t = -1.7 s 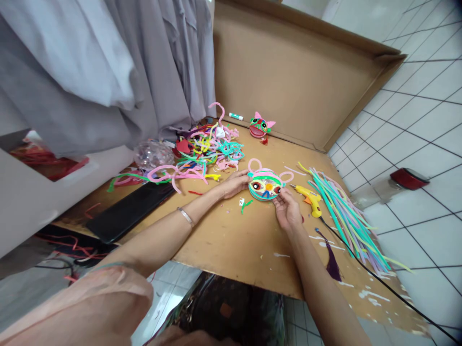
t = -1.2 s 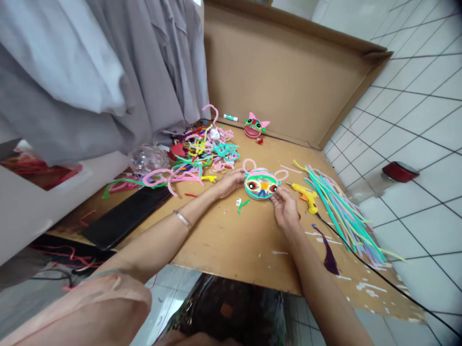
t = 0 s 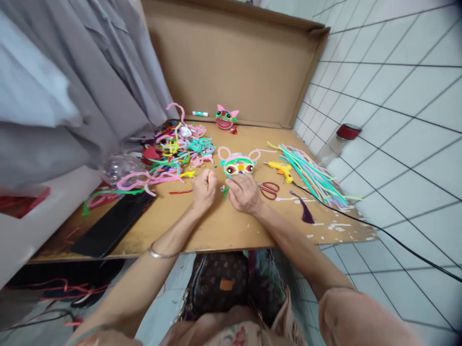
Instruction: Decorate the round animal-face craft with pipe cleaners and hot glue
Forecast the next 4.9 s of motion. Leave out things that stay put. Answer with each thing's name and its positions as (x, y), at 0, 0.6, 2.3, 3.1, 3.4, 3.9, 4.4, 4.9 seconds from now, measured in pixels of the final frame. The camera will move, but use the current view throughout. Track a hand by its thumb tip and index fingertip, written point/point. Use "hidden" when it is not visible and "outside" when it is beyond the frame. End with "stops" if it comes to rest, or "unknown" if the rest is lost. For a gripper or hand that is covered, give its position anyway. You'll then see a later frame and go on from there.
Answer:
long white paper strip: hidden hidden hidden (242, 187) (237, 183) (242, 196) (247, 196) (239, 198)
left hand: (213, 173)/(211, 184) (232, 185)/(228, 194) (142, 144)/(142, 148) (234, 173)/(232, 172) (228, 170)/(226, 171) (238, 193)/(239, 197) (235, 197)/(236, 199) (238, 197)/(239, 198)
right hand: (230, 191)/(223, 183) (250, 199)/(246, 192) (267, 191)/(266, 189) (261, 185)/(260, 176) (231, 185)/(231, 190) (243, 193)/(253, 204) (250, 185)/(253, 205) (243, 193)/(250, 203)

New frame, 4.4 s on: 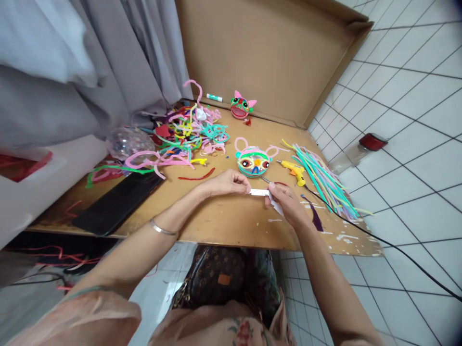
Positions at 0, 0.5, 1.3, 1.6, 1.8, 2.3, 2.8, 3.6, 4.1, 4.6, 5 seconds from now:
red-handled scissors: (276, 185) (276, 185) (276, 185) (276, 185) (276, 185) (276, 185) (276, 185) (275, 188) (272, 181) (247, 173) (241, 177)
long white paper strip: (261, 193) (251, 194) (239, 186) (236, 184) (241, 178) (242, 175) (243, 176) (238, 204) stops
small white paper piece: hidden hidden hidden hidden hidden hidden hidden (241, 163) (233, 150) (221, 144) (226, 147)
left hand: (249, 193)/(249, 195) (252, 194)/(251, 195) (255, 176)/(250, 178) (250, 167)/(246, 169) (248, 165)/(245, 168) (253, 168)/(245, 170) (251, 166)/(243, 172) (247, 165)/(244, 167) (238, 154)/(233, 155) (225, 144)/(220, 152) (231, 148)/(226, 155)
right hand: (268, 183)/(267, 204) (259, 191)/(263, 202) (273, 175)/(270, 183) (252, 179)/(243, 189) (234, 182)/(237, 185) (241, 179)/(237, 187) (245, 180)/(239, 188) (283, 194)/(277, 188) (266, 191)/(267, 174) (239, 172)/(242, 158) (236, 179)/(238, 169)

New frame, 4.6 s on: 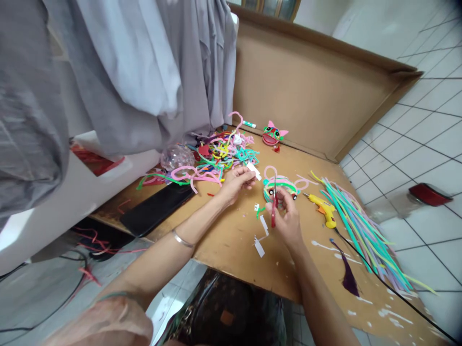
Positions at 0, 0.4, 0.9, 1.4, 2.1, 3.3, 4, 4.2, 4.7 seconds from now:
small white paper piece: (254, 171) (258, 175) (261, 178) (261, 178) (264, 178) (266, 180) (267, 185) stops
left hand: (258, 172)/(251, 178) (263, 177)/(256, 182) (265, 182)/(258, 185) (267, 184)/(260, 187) (267, 186)/(261, 182) (270, 184)/(263, 184) (270, 188)/(263, 192) stops
right hand: (267, 201)/(271, 188) (262, 208)/(265, 197) (261, 209)/(263, 197) stops

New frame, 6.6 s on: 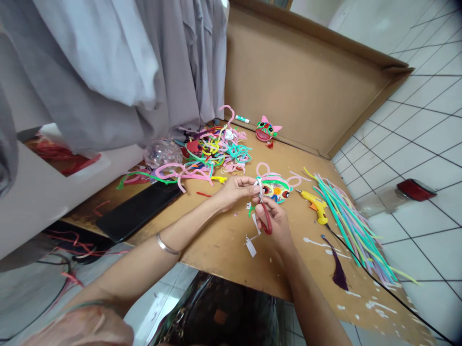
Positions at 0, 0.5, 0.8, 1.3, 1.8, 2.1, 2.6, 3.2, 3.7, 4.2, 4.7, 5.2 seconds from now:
red-handled scissors: (264, 210) (260, 211) (255, 210) (267, 222) (281, 231) (296, 238) stops
small white paper piece: (259, 186) (241, 171) (241, 170) (244, 172) (252, 184) (264, 194) (265, 199) (274, 194) (268, 194) (263, 192) stops
left hand: (263, 190)/(261, 190) (246, 167)/(243, 167) (246, 168)/(242, 168) (247, 173)/(245, 169) (257, 187)/(252, 187) (265, 200)/(262, 195) (266, 206)/(262, 204) (264, 193)/(258, 203) (269, 197)/(263, 197) (267, 192)/(261, 194) stops
right hand: (254, 206)/(251, 203) (254, 211)/(249, 209) (246, 220)/(248, 204) (267, 228)/(263, 215) (289, 238)/(283, 230) (283, 216)/(278, 205) (263, 201)/(264, 204) (283, 195)/(283, 199) (272, 198)/(271, 201) (262, 201)/(260, 202) (262, 201)/(261, 204) (263, 203)/(261, 207)

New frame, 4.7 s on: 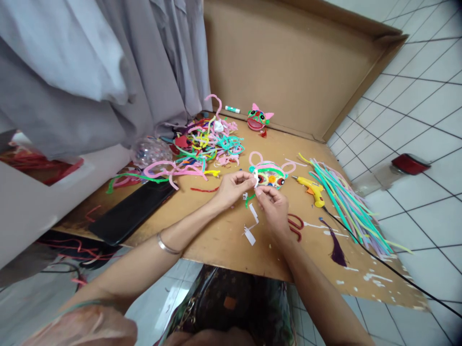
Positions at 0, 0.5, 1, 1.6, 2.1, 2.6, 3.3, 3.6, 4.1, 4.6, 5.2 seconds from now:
round animal-face craft with pink loop ears: (269, 176) (269, 176) (269, 176) (269, 176) (269, 176) (269, 176) (269, 176) (269, 176) (265, 178) (258, 178) (258, 175)
small white paper piece: (256, 180) (256, 180) (255, 182) (257, 183) (257, 188) (257, 198) (251, 183) (251, 184) (251, 180) (260, 177) (254, 174)
left hand: (261, 181)/(254, 184) (259, 181)/(254, 184) (257, 180)/(252, 184) (258, 184)/(254, 187) (254, 192)/(254, 193) (259, 195)/(256, 199) (257, 178)/(252, 180) (257, 181)/(251, 184) (255, 179)/(247, 178) (263, 174)/(257, 174) (259, 171)/(251, 173)
right hand: (256, 190)/(256, 193) (257, 191)/(256, 196) (257, 191)/(255, 194) (257, 198)/(257, 200) (266, 188)/(266, 187) (261, 188)/(261, 194) (261, 191)/(266, 193) (296, 182)/(300, 177) (280, 184)/(291, 164) (267, 184)/(280, 166) (258, 182)/(273, 155)

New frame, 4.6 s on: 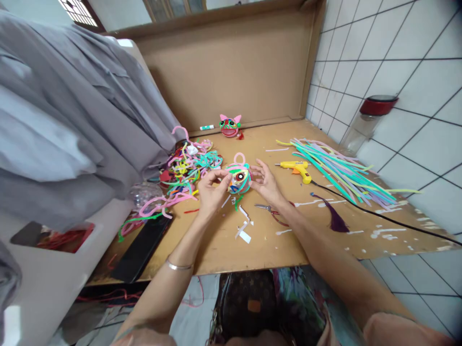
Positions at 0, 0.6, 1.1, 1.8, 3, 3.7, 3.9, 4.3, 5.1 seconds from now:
right hand: (246, 182)/(254, 160) (232, 184)/(241, 154) (232, 185)/(242, 156) stops

